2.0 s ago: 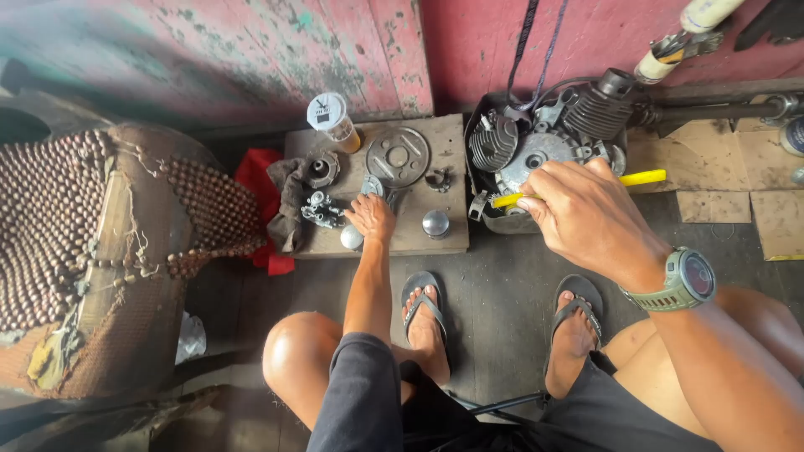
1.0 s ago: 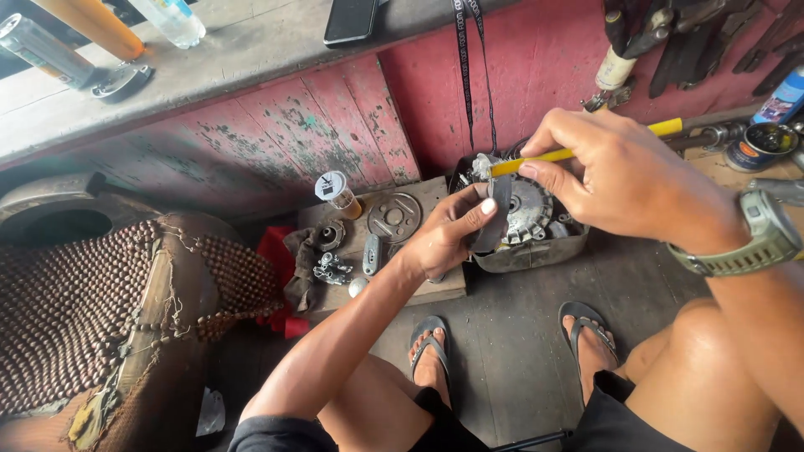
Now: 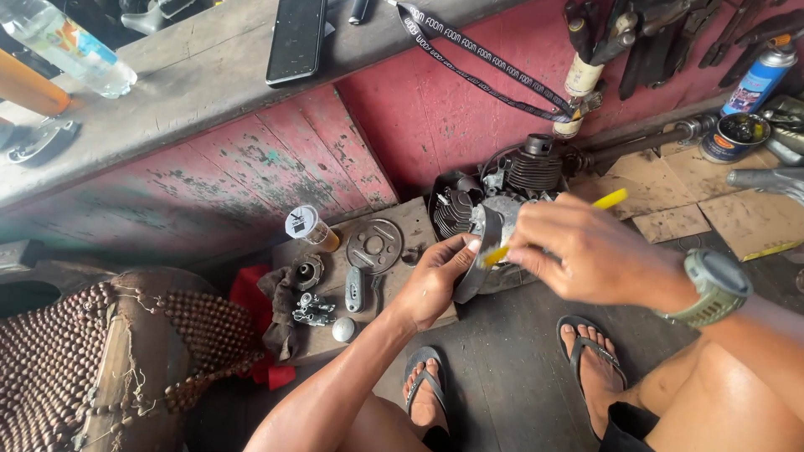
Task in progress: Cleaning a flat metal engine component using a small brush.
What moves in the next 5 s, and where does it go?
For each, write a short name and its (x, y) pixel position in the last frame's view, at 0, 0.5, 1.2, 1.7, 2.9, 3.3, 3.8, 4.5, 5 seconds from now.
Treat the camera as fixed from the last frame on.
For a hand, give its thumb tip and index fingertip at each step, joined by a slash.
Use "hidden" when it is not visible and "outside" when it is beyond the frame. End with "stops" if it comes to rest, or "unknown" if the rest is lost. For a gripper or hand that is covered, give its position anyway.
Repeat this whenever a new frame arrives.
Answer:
yellow-handled small brush: (555, 229) (567, 206) (569, 217) (569, 215) (567, 225) (562, 232) (551, 249) (585, 227) (576, 243)
curved grey metal brake shoe: (482, 252) (478, 244) (494, 244) (491, 240) (494, 234) (495, 236) (496, 236) (497, 234) (504, 236)
left hand: (476, 238)/(486, 253) (471, 232)/(483, 238) (487, 232)/(500, 237) (482, 225)/(499, 225) (483, 220)/(500, 221) (485, 219)/(503, 222) (485, 218)/(505, 223) (487, 218)/(508, 220) (494, 221)/(513, 218)
right hand: (514, 253)/(525, 257) (524, 233)/(530, 224) (522, 245)/(530, 240) (521, 243)/(528, 242) (515, 255)/(525, 260) (517, 262)/(519, 263) (514, 289)/(500, 274) (529, 255)/(530, 253) (524, 277)/(530, 276)

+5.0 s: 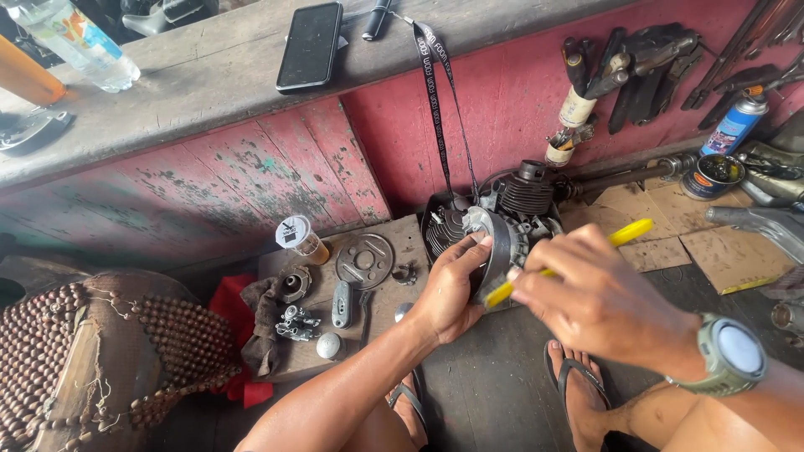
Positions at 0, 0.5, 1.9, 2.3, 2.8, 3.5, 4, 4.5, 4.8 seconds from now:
yellow-handled small brush: (568, 262) (552, 275) (559, 268) (563, 266) (585, 250) (571, 263) (600, 237) (584, 255) (585, 260)
left hand: (487, 240)/(505, 238) (485, 241)/(502, 236) (477, 244)/(499, 241) (480, 249)/(493, 243) (481, 251)/(496, 244) (482, 257)/(503, 239) (481, 247)/(507, 240) stops
right hand: (519, 295)/(525, 295) (512, 310)/(499, 297) (519, 304)/(504, 290) (527, 307)/(508, 288) (536, 277)/(524, 269) (538, 304)/(511, 284) (545, 262)/(531, 251) (532, 281)/(522, 274) (539, 295)/(520, 280)

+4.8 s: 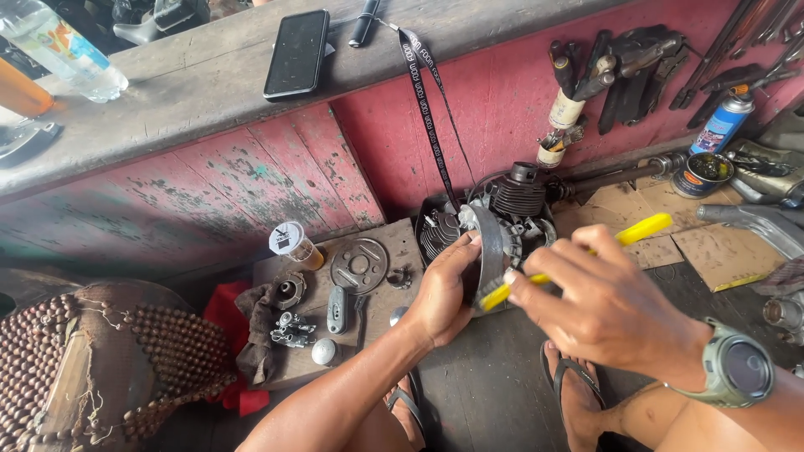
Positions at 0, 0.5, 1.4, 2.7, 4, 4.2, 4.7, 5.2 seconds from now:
yellow-handled small brush: (575, 261) (575, 255) (554, 280) (563, 272) (594, 255) (584, 271) (577, 281) (513, 274)
curved grey metal brake shoe: (489, 254) (485, 251) (484, 252) (485, 254) (496, 257) (491, 249) (467, 234) (473, 240)
left hand: (475, 245)/(500, 234) (471, 247)/(499, 231) (472, 248)/(498, 231) (472, 258)/(501, 239) (483, 267)/(508, 262) (486, 265)/(506, 252) (477, 259)/(485, 233) (491, 273)/(501, 254)
right hand: (531, 296)/(512, 282) (523, 277)/(514, 272) (516, 315)/(499, 298) (512, 299)/(504, 290) (532, 275)/(530, 272) (525, 296)/(523, 287) (528, 289)/(527, 284) (525, 280)/(524, 273)

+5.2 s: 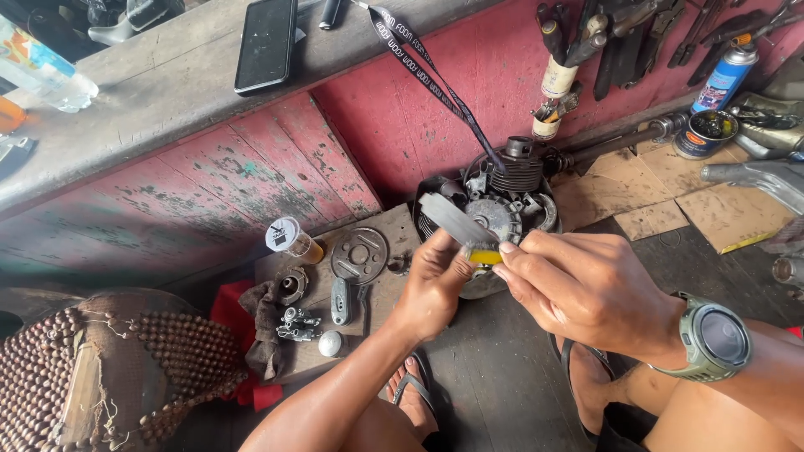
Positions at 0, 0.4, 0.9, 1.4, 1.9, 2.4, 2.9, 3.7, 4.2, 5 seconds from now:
curved grey metal brake shoe: (460, 225) (458, 225) (460, 228) (445, 223) (441, 224) (465, 236) (465, 223) (463, 220) (467, 228) (475, 237)
left hand: (480, 257)/(489, 237) (479, 256)/(487, 241) (481, 255)/(491, 243) (467, 246)/(477, 234) (461, 247)/(471, 229) (493, 264)/(501, 252) (476, 247)/(484, 243) (477, 249)/(453, 189) (478, 254)/(459, 190) (487, 262)/(476, 222)
right hand: (511, 263)/(508, 256) (512, 257)/(514, 254) (511, 255)/(522, 258) (514, 254)/(523, 259) (517, 255)/(526, 260) (519, 260)/(528, 261) (516, 253)/(524, 255) (516, 244)/(516, 231) (521, 241)/(517, 237) (517, 253)/(523, 251)

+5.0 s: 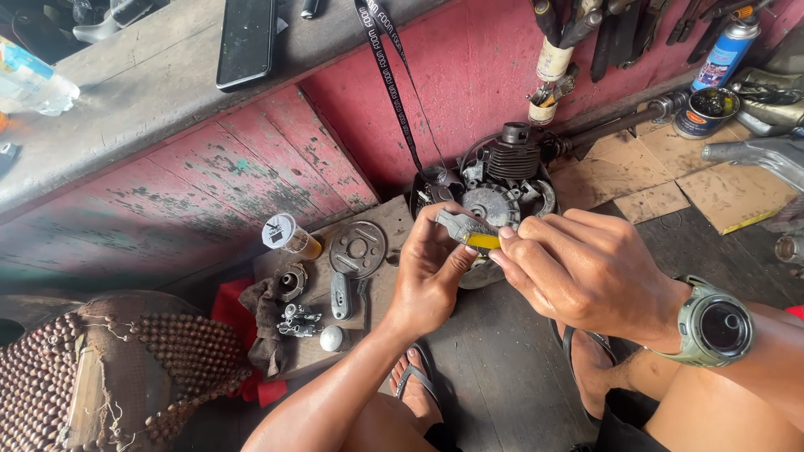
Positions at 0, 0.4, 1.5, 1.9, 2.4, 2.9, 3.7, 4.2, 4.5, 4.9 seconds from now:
curved grey metal brake shoe: (465, 227) (468, 229) (469, 235) (466, 234) (454, 232) (444, 226) (447, 227) (460, 231) (452, 227) (448, 225)
left hand: (478, 252)/(465, 212) (479, 254)/(464, 214) (483, 256)/(470, 221) (480, 258)/(467, 222) (469, 252)/(452, 213) (460, 241)/(443, 210) (462, 243)/(445, 212) (473, 252)/(460, 217) (465, 247)/(450, 211) (461, 246)/(443, 207)
right hand: (506, 242)/(512, 240) (507, 241)/(515, 242) (508, 246)/(517, 253) (505, 247)/(517, 253) (510, 242)/(516, 247) (510, 241)/(519, 245) (513, 243)/(520, 247) stops

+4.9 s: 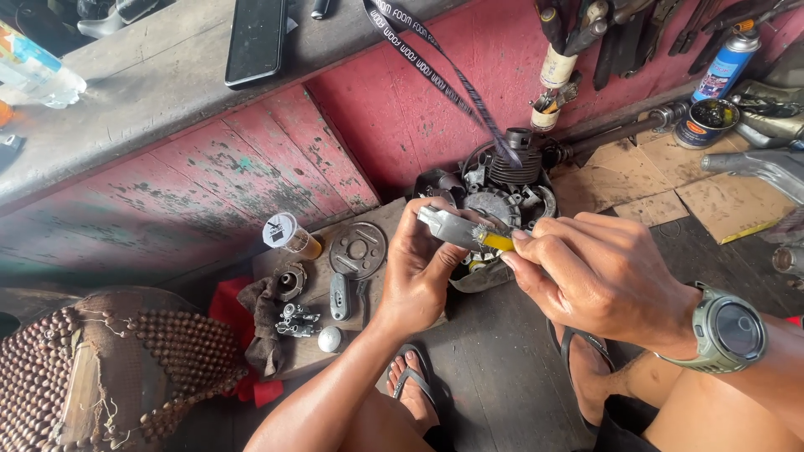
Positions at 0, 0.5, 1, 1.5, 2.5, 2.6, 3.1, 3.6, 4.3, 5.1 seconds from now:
curved grey metal brake shoe: (456, 227) (458, 231) (466, 235) (476, 238) (463, 228) (482, 239) (482, 234) (469, 226) (485, 229) (473, 221)
left hand: (469, 248)/(451, 209) (473, 251)/(454, 214) (479, 256)/(468, 220) (488, 263)/(481, 225) (472, 251)/(462, 211) (490, 266)/(488, 228) (489, 261)/(485, 218) (477, 252)/(471, 198) (490, 264)/(488, 199) (479, 252)/(475, 187)

